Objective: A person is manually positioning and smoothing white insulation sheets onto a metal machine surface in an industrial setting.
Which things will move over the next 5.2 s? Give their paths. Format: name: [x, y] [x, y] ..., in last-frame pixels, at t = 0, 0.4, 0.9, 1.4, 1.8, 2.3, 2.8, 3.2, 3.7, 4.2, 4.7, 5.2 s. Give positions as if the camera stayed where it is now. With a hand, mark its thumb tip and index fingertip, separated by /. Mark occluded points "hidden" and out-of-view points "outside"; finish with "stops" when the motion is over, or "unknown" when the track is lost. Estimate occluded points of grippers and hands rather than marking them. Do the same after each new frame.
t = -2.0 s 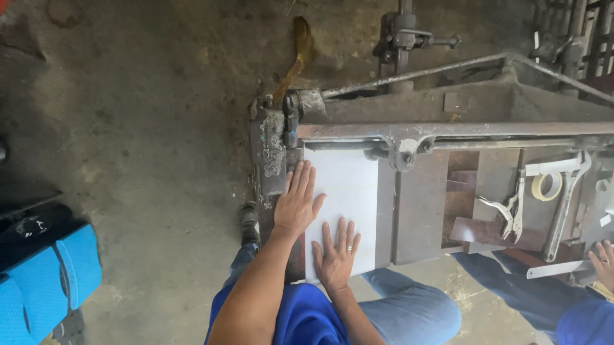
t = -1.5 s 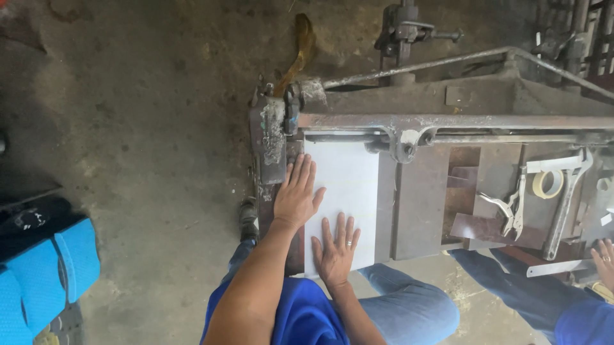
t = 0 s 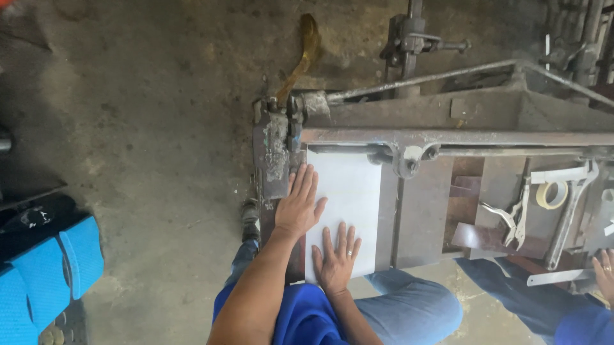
white insulation sheet: [343, 214] [344, 216] [343, 217] [343, 224] [343, 239] [342, 227] [341, 223] [341, 223] [341, 223] [340, 231] [341, 228] [340, 223]

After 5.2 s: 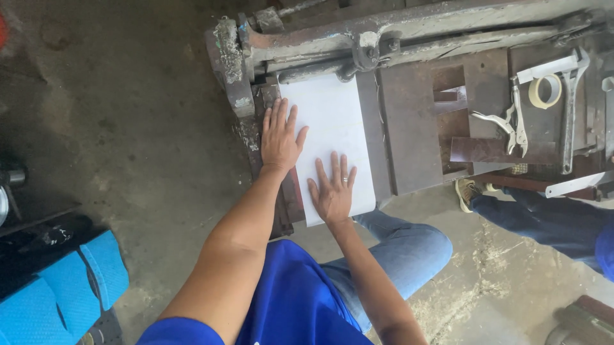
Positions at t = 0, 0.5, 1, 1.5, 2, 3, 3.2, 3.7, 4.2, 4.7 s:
right hand: [309, 180]/[316, 158] [309, 180]/[317, 159] [312, 180]/[319, 160] [313, 186]/[321, 167] [310, 174]/[318, 155] [318, 192]/[326, 173] [316, 191]/[323, 171] [312, 175]/[319, 156] [312, 174]/[319, 155] [321, 186]/[327, 167]

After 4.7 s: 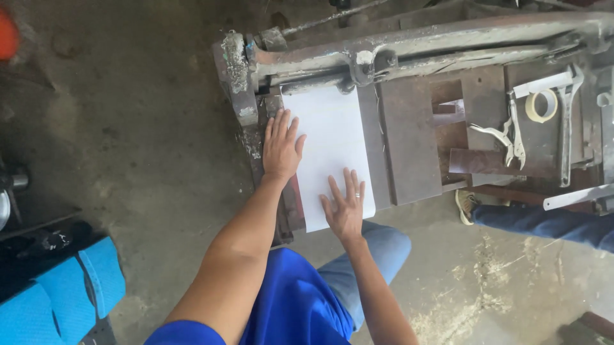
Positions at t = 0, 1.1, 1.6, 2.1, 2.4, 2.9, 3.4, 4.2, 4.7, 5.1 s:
right hand: [321, 195]/[328, 176] [314, 193]/[321, 174] [312, 182]/[317, 162] [311, 180]/[317, 162] [313, 180]/[319, 162] [318, 199]/[325, 181] [314, 182]/[320, 165] [315, 183]/[321, 166] [321, 198]/[328, 180] [318, 185]/[325, 166]

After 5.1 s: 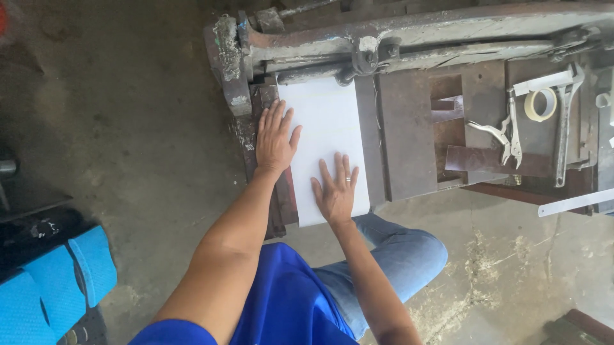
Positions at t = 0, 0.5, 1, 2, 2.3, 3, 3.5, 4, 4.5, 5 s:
left hand: [302, 125]/[292, 110] [301, 128]/[292, 112] [300, 127]/[295, 115] [304, 129]/[292, 112] [301, 129]/[292, 111] [295, 130]/[287, 113] [310, 133]/[296, 120] [322, 143]/[315, 125] [304, 124]/[292, 108] [307, 123]/[296, 107]
right hand: [313, 178]/[320, 160] [312, 178]/[319, 160] [318, 188]/[326, 168] [309, 177]/[316, 157] [308, 177]/[316, 157] [308, 177]/[315, 159] [308, 178]/[315, 160] [302, 189]/[312, 172] [313, 184]/[321, 165] [314, 174]/[321, 155]

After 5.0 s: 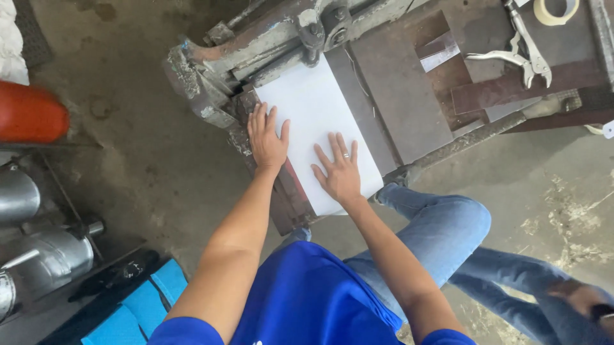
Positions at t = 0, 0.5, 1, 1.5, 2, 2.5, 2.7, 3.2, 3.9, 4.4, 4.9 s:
right hand: [312, 165]/[314, 145] [315, 167]/[316, 147] [322, 172]/[322, 153] [316, 165]/[319, 145] [313, 164]/[318, 143] [316, 165]/[319, 145] [320, 181]/[322, 161] [310, 172]/[310, 151] [309, 171]/[310, 152] [315, 175]/[315, 155] [318, 170]/[318, 150]

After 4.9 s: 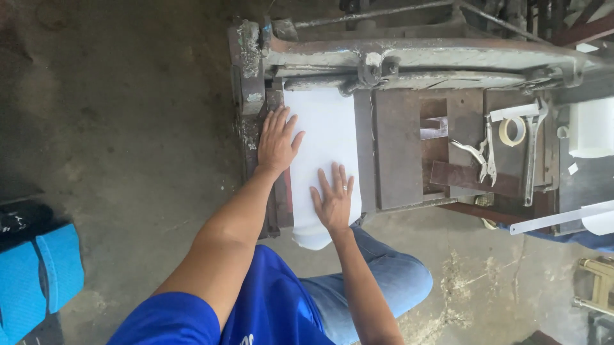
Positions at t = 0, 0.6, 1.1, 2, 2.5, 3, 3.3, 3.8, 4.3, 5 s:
white insulation sheet: [323, 167] [320, 166] [316, 162] [353, 210] [434, 188] [465, 144] [431, 156] [383, 150] [378, 155] [371, 143]
left hand: [305, 131]/[296, 117] [303, 134]/[296, 117] [301, 134]/[294, 120] [249, 203]/[247, 186] unknown
right hand: [312, 188]/[319, 170] [309, 184]/[317, 166] [308, 184]/[316, 166] [385, 236]/[388, 221] [456, 194]/[464, 193] [520, 165]/[532, 174] [438, 188]/[442, 190] [371, 190]/[370, 190] [351, 187]/[346, 187] [368, 279]/[368, 277]

